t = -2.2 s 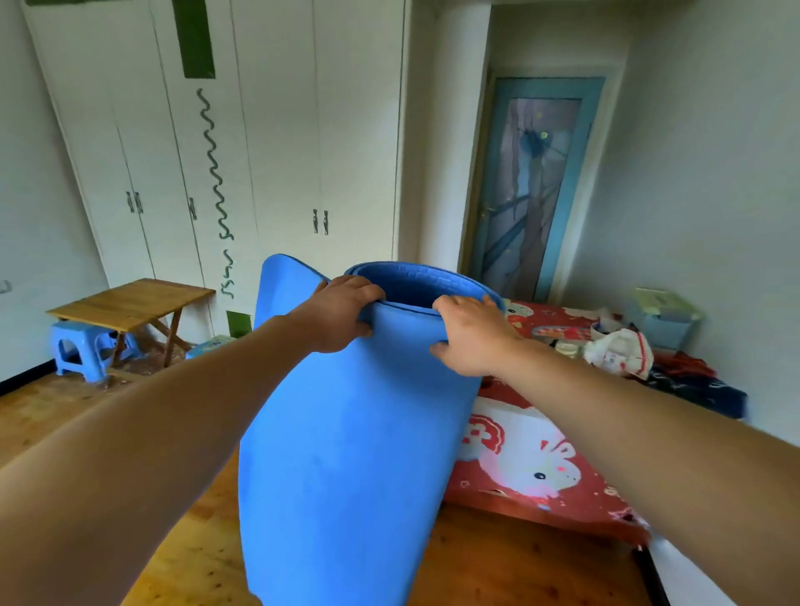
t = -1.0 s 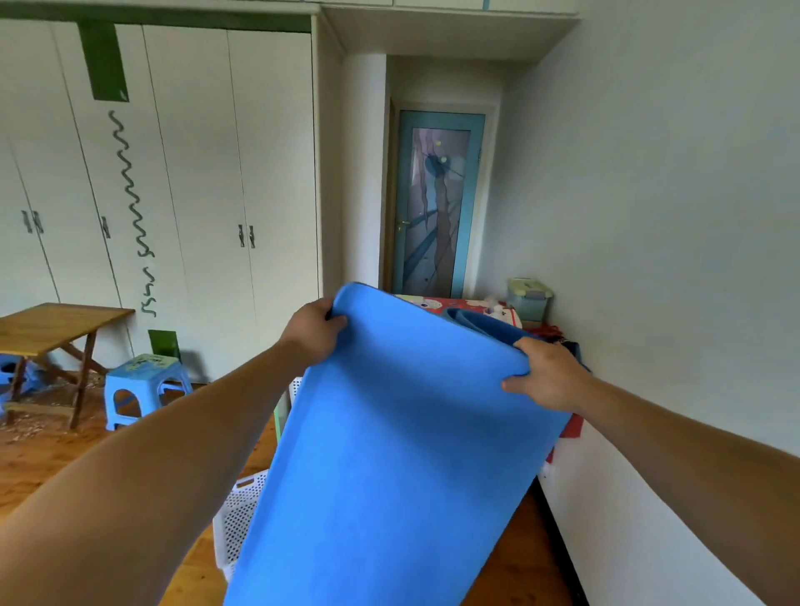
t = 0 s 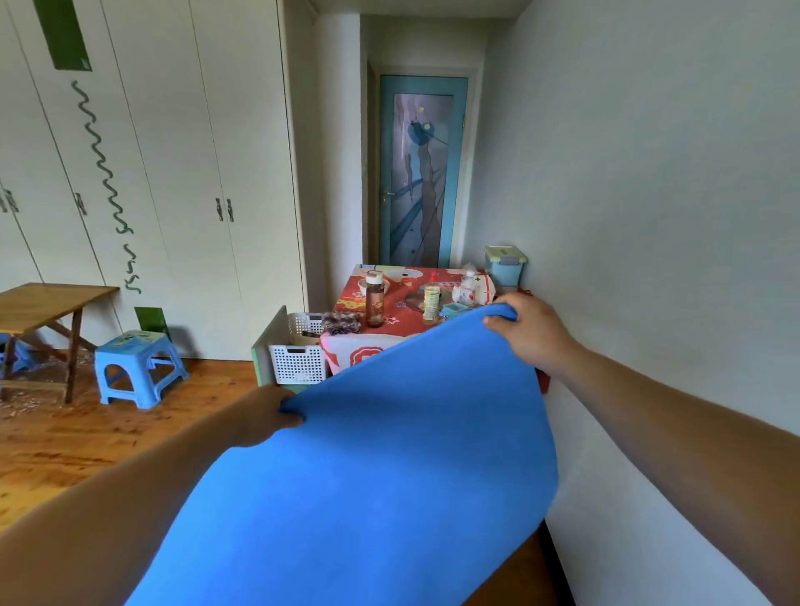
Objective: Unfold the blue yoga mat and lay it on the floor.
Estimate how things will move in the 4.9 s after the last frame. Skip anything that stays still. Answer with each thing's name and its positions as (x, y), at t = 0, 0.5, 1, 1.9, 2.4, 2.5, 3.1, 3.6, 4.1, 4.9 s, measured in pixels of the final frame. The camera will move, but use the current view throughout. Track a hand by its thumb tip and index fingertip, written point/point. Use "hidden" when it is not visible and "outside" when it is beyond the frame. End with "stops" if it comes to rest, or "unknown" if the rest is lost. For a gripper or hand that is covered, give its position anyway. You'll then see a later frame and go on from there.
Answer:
blue yoga mat: (381, 469) (331, 483) (295, 545) outside outside outside outside stops
left hand: (307, 414)/(299, 412) (357, 357)/(357, 354) (232, 394)/(231, 391) outside outside outside outside outside outside unknown
right hand: (485, 316)/(489, 318) (362, 349)/(374, 346) (395, 388)/(412, 387) outside outside outside outside outside outside unknown

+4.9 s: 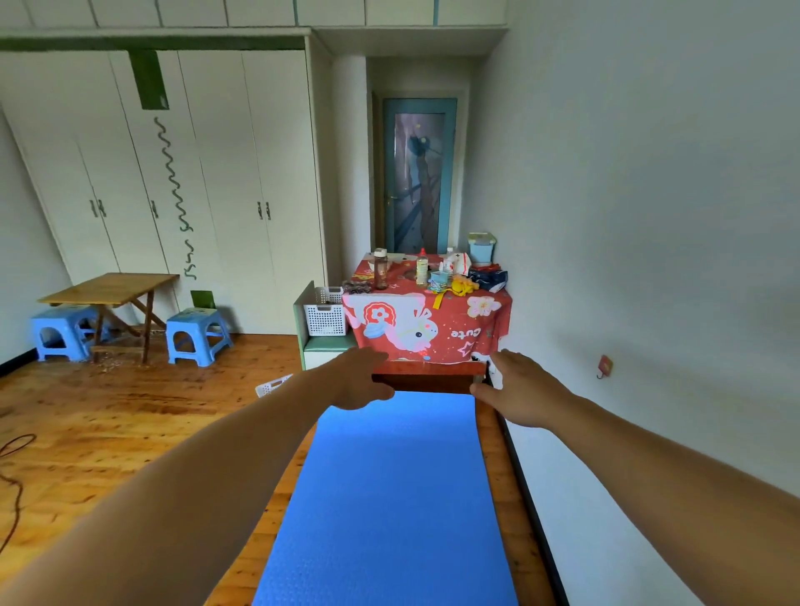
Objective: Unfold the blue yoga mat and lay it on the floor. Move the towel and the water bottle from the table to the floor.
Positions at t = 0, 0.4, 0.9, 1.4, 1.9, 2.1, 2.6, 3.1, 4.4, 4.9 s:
left hand: (395, 388)/(387, 351) (348, 491)/(342, 424) (462, 601)/(441, 499) outside/(513, 546) (444, 500)/(421, 427) (391, 429)/(382, 379) (320, 358)/(316, 325) (332, 281)/(329, 260) (311, 234)/(312, 225) (324, 233)/(327, 225)
right hand: (468, 381)/(484, 347) (458, 491)/(476, 429) outside/(635, 515) outside/(724, 579) (576, 532)/(573, 467) (487, 452)/(488, 399) (390, 352)/(406, 322) (377, 277)/(394, 259) (333, 230)/(346, 221) (344, 230)/(357, 222)

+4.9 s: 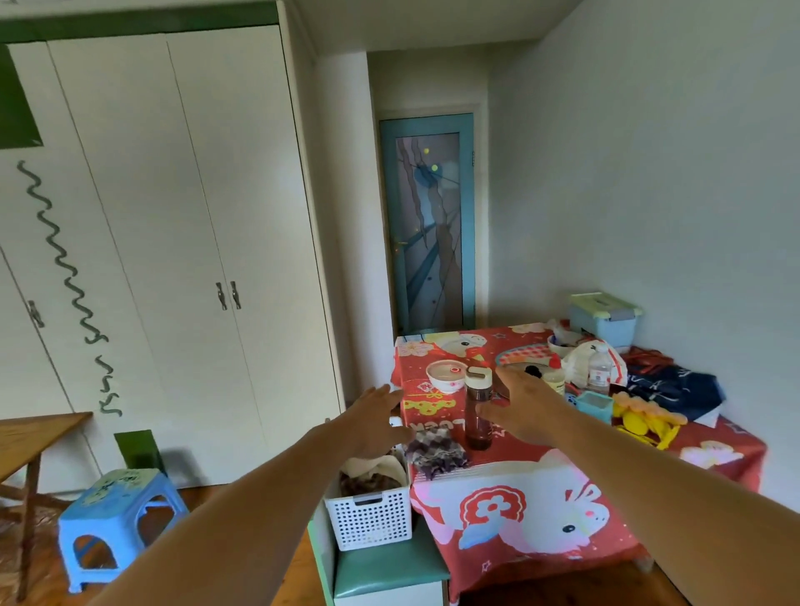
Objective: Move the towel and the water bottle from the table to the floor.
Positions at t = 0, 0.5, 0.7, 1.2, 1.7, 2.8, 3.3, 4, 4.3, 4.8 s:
purple checkered towel: (435, 451) (435, 451) (435, 451) (435, 451) (434, 443) (329, 571) outside outside outside outside
clear water bottle with white lid: (479, 409) (479, 409) (479, 409) (479, 409) (477, 403) (417, 508) outside outside outside outside
left hand: (418, 426)/(412, 387) (429, 423)/(421, 392) (437, 422)/(428, 395) (449, 470)/(438, 438) (435, 452)/(432, 440) (316, 580)/(321, 555) outside outside outside outside
right hand: (473, 404)/(493, 363) (468, 384)/(485, 355) (469, 383)/(482, 357) (466, 391)/(474, 363) (466, 391)/(480, 362) (394, 494)/(410, 433) outside/(333, 573) outside outside outside

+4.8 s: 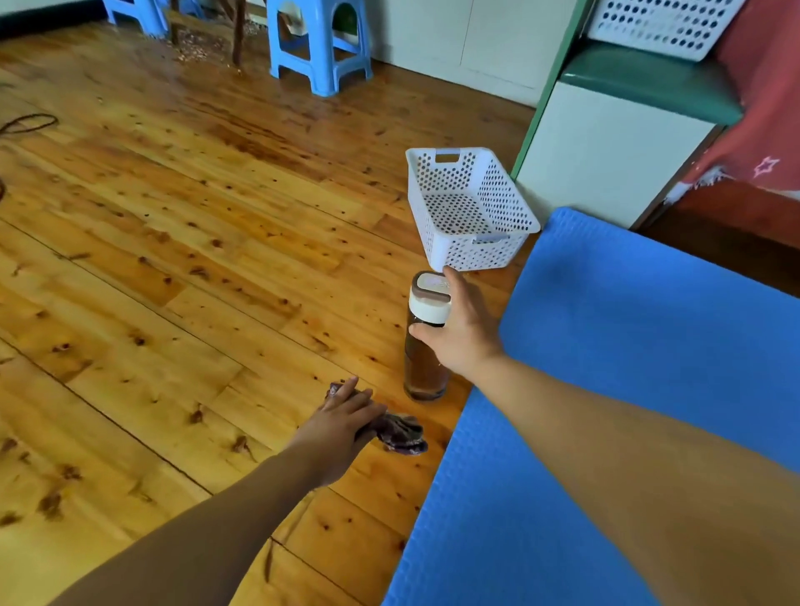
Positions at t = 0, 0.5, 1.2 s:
purple checkered towel: (385, 426) (367, 461) (363, 468)
clear water bottle with white lid: (428, 337) (418, 356) (421, 367)
left hand: (375, 425)/(385, 397) (352, 496)/(372, 461) (359, 507)/(367, 444)
right hand: (410, 326)/(445, 265) (401, 351)/(435, 292) (408, 370)/(438, 314)

